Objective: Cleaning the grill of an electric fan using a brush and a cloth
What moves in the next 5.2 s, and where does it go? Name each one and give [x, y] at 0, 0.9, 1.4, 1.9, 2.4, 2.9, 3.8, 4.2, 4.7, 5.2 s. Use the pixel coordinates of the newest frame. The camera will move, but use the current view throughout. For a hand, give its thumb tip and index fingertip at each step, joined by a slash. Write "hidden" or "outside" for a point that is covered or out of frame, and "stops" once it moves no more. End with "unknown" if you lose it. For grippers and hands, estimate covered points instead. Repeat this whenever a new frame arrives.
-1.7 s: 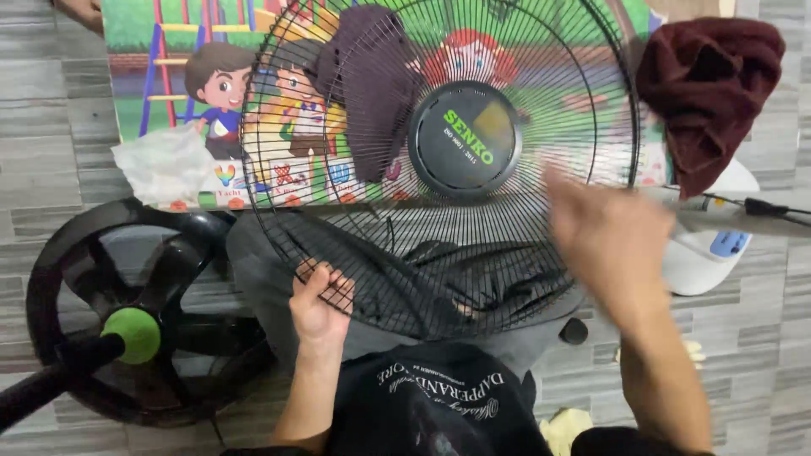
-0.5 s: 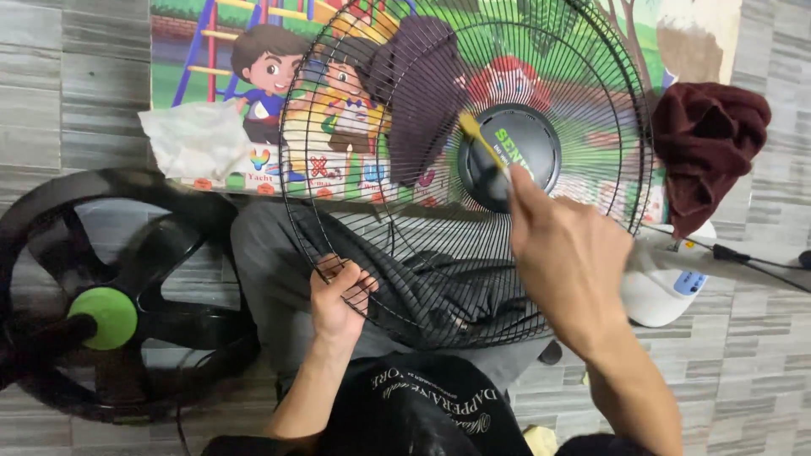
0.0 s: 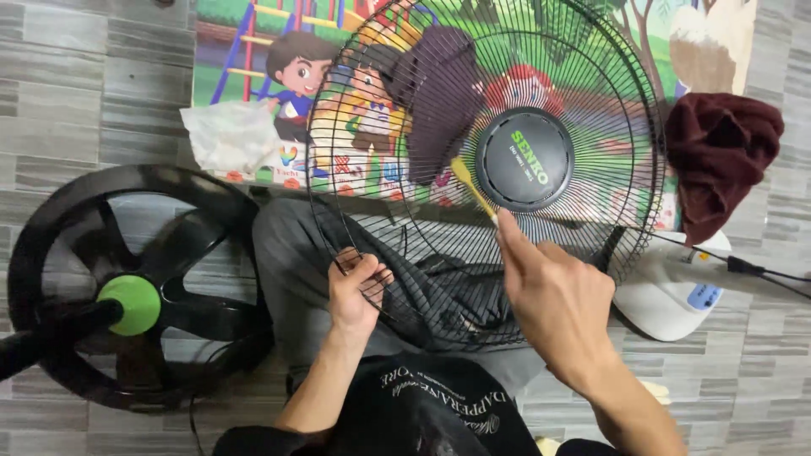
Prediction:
black wire fan grill: [503, 162] [496, 156] [488, 165] [480, 178] [480, 185] [477, 194] [469, 201] [473, 197] [487, 183] [495, 181]
yellow and white toothbrush: [484, 203] [527, 246] [574, 234] [558, 222] [550, 222] [598, 212] [617, 200] [586, 210] [613, 221] [616, 149]
left hand: [369, 262]/[356, 261] [354, 253]/[344, 259] [342, 268]/[335, 269] [338, 274]/[333, 271] [340, 284]/[331, 273] [340, 285]/[332, 274] [341, 290]/[333, 280] [344, 292]/[335, 286] [351, 289]/[344, 279] [352, 283]/[346, 277]
right hand: [509, 239]/[506, 211] [563, 289]/[546, 265] [618, 256]/[606, 230] [576, 222]/[568, 206] [577, 221]/[566, 201] [621, 210]/[619, 195] [634, 198]/[634, 189] [612, 231]/[611, 212] [640, 250]/[639, 229] [645, 171]/[642, 157]

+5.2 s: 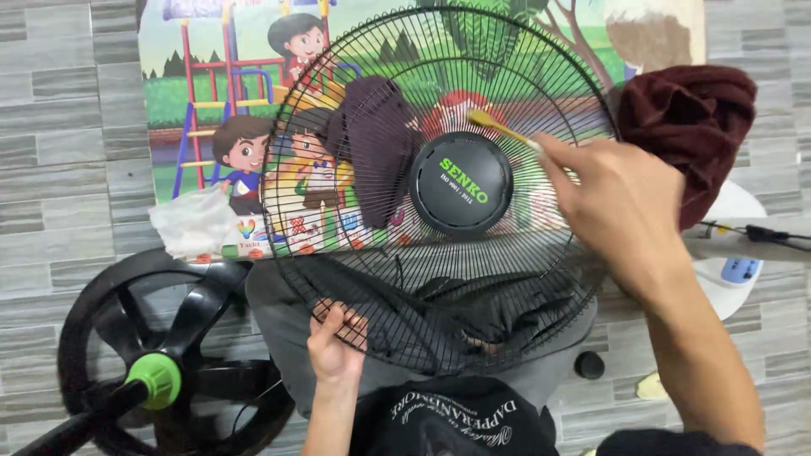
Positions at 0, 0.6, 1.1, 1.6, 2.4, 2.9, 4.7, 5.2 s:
black wire fan grill: [454, 185] [456, 193] [465, 193] [458, 191] [448, 188] [452, 186] [401, 204] [401, 204]
yellow and white toothbrush: [517, 136] [552, 130] [542, 125] [532, 89] [500, 153] [473, 116] hidden [423, 127]
left hand: [336, 312]/[331, 307] [332, 315]/[326, 314] [334, 305]/[328, 318] [344, 302]/[338, 309] stops
right hand: [550, 149]/[546, 136] [585, 160]/[585, 149] [569, 151]/[561, 137] [554, 129]/[542, 113] [533, 177]/[516, 165] [518, 152]/[501, 120] [518, 143]/[512, 131] [464, 154]/[458, 134]

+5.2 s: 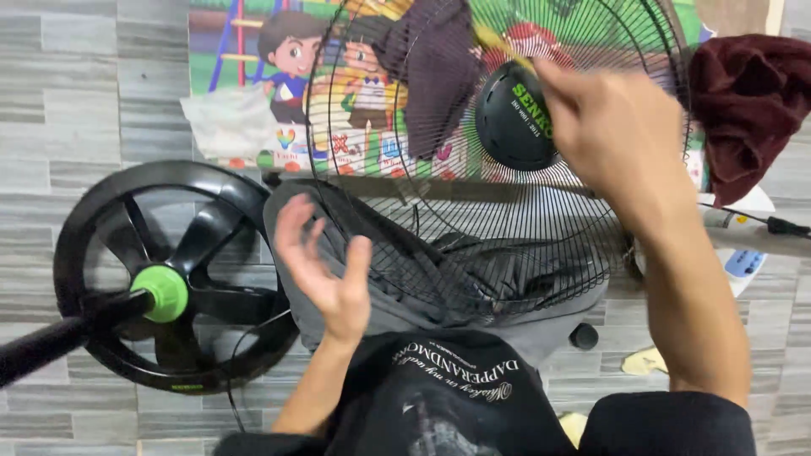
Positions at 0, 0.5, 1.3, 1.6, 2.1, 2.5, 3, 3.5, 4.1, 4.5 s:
black wire fan grill: [509, 127] [515, 117] [523, 110] [528, 111] [522, 103] [516, 102] [523, 107] [513, 100] [506, 103] [510, 88]
yellow and white toothbrush: [513, 53] [548, 101] [466, 68] [425, 59] [487, 80] [467, 97] [544, 61] [510, 84] [472, 58] [417, 128]
left hand: [365, 250]/[312, 214] [352, 224]/[360, 238] [351, 207]/[355, 232] [353, 207]/[356, 230] [354, 206]/[360, 230] [357, 203]/[357, 226] [356, 203]/[358, 229] [351, 204]/[354, 228] [354, 203]/[357, 224] [354, 191]/[358, 214]
right hand: [555, 88]/[549, 67] [581, 126]/[574, 107] [502, 124]/[479, 81] [475, 112]/[450, 74] [532, 134]/[510, 106] [498, 150]/[481, 116] [558, 122]/[542, 85] [541, 137]/[514, 108] [505, 117]/[490, 82] [462, 180]/[442, 139]

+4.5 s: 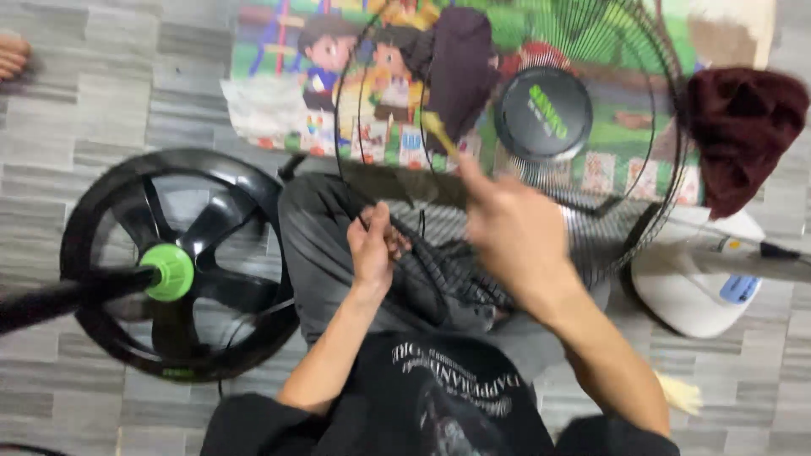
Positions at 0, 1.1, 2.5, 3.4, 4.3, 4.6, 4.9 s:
black wire fan grill: [527, 120] [519, 126] [521, 123] [515, 124] [541, 120] [540, 110] [536, 101]
yellow and white toothbrush: [449, 144] [454, 187] [571, 269] [619, 245] [478, 32] [523, 5] [464, 49]
left hand: [380, 203]/[380, 226] [380, 196]/[377, 218] [359, 199]/[363, 240] [368, 207]/[374, 246] [378, 208]/[381, 232] [389, 200]/[389, 226] [388, 192]/[387, 210]
right hand: [485, 191]/[469, 155] [482, 220]/[467, 185] [582, 311]/[588, 286] [620, 292]/[621, 265] [503, 73]/[494, 63] [542, 37]/[532, 32] [497, 92]/[477, 66]

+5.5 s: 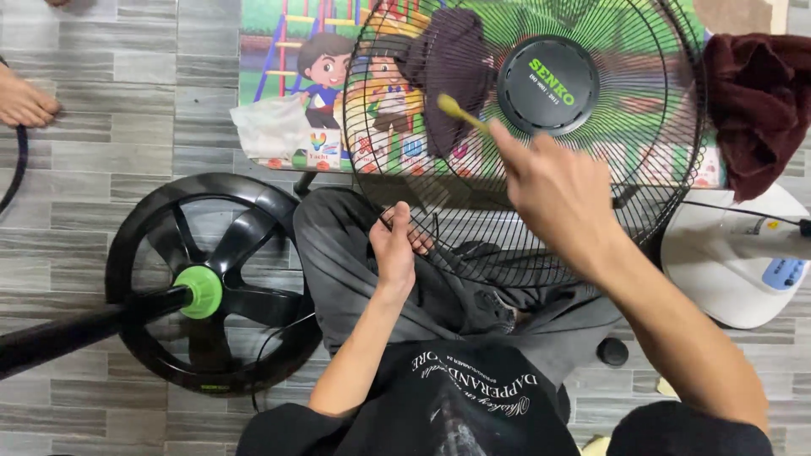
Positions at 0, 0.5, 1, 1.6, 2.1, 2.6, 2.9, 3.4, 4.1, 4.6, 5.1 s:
yellow and white toothbrush: [474, 120] [559, 215] [528, 236] [614, 235] [664, 221] [620, 240] [644, 238] [653, 217] [732, 204] [676, 194] [706, 180]
left hand: [404, 203]/[403, 221] [398, 206]/[399, 230] [398, 204]/[397, 229] [388, 202]/[394, 228] [385, 202]/[393, 238] [385, 205]/[395, 241] [382, 205]/[393, 241] [383, 207]/[394, 241] [385, 207]/[394, 243] [384, 205]/[392, 239] [386, 202]/[391, 236]
right hand: [509, 154]/[493, 128] [595, 261]/[579, 225] [556, 270]/[542, 244] [620, 285]/[617, 259] [651, 265]/[651, 259] [623, 280]/[628, 251] [656, 283]/[661, 260] [654, 261]/[660, 242] [705, 253]/[715, 231] [683, 244]/[688, 222] [680, 225]/[680, 203]

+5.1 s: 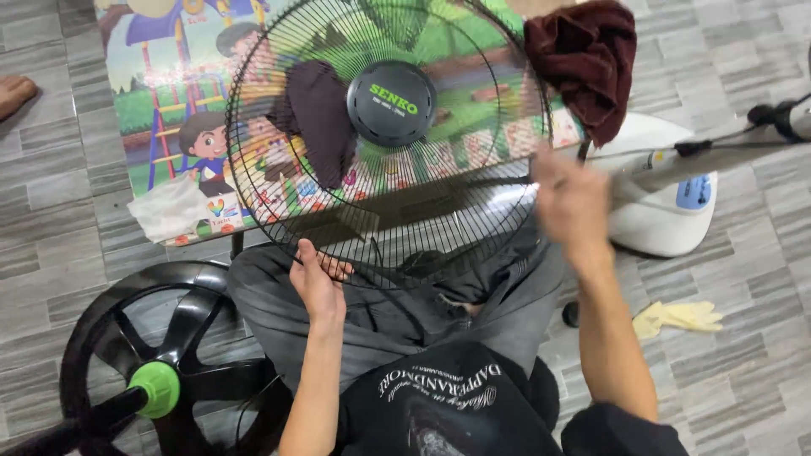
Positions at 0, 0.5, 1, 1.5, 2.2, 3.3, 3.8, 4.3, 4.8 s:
black wire fan grill: [390, 114] [387, 111] [384, 109] [381, 105] [375, 102] [373, 100] [374, 113] [386, 112] [388, 110]
yellow and white toothbrush: [532, 127] [506, 113] [500, 63] [424, 56] hidden [316, 152] [461, 208] [440, 212] [470, 200]
left hand: [298, 238]/[315, 267] [304, 236]/[317, 255] [305, 235]/[318, 258] [304, 237]/[317, 258] [313, 236]/[320, 251] [311, 224]/[314, 250] [307, 230]/[315, 252] [303, 231]/[320, 256] [302, 234]/[324, 263]
right hand: [531, 169]/[524, 151] [518, 142]/[516, 123] [513, 98]/[518, 103] [455, 52]/[467, 63] [341, 46]/[367, 69] [348, 161]/[338, 149] [494, 219]/[480, 207] [471, 225]/[469, 226] [499, 218]/[497, 216]

